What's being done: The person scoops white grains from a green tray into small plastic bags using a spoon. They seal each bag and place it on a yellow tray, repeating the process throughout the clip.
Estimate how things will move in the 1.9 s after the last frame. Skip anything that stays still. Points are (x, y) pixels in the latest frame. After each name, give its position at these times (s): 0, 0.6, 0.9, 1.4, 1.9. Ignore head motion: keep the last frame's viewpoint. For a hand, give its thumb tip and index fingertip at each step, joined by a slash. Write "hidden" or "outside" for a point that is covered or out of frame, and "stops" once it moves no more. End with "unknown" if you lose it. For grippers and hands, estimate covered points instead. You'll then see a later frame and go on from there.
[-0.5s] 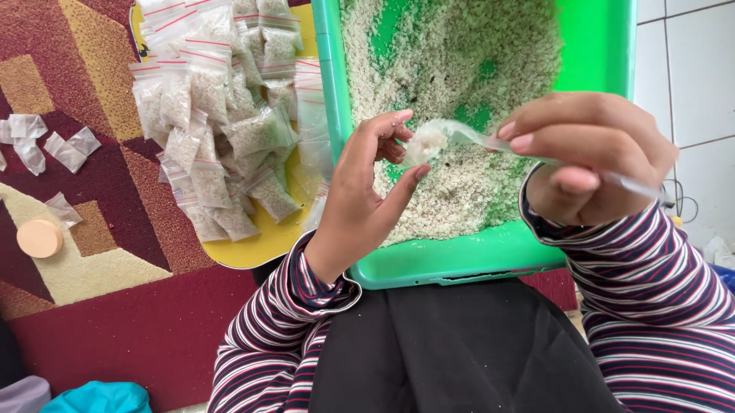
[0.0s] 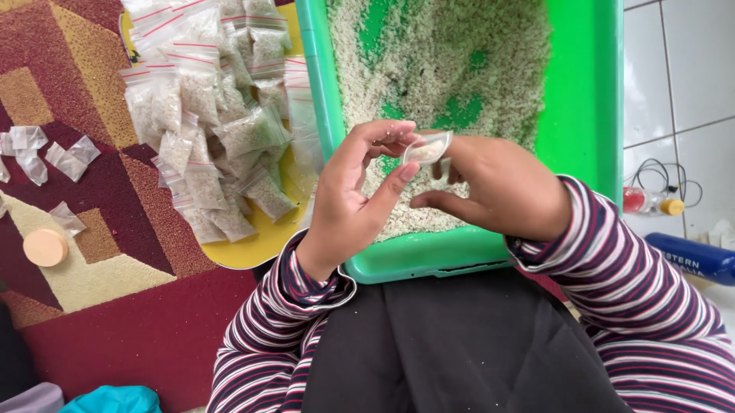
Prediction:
small clear zip bag of white grains: (426, 149) (422, 168) (431, 169) (415, 177) (403, 173)
clear plastic spoon: (492, 157) (469, 172) (463, 187) (477, 166) (471, 180)
left hand: (412, 164)/(408, 127) (423, 173)/(425, 134) (418, 169)/(422, 161) (428, 186)/(436, 138) (438, 191)/(431, 142)
right hand: (415, 197)/(420, 159) (423, 175)/(436, 184) (414, 192)/(423, 185) (433, 181)/(437, 148) (418, 187)/(434, 166)

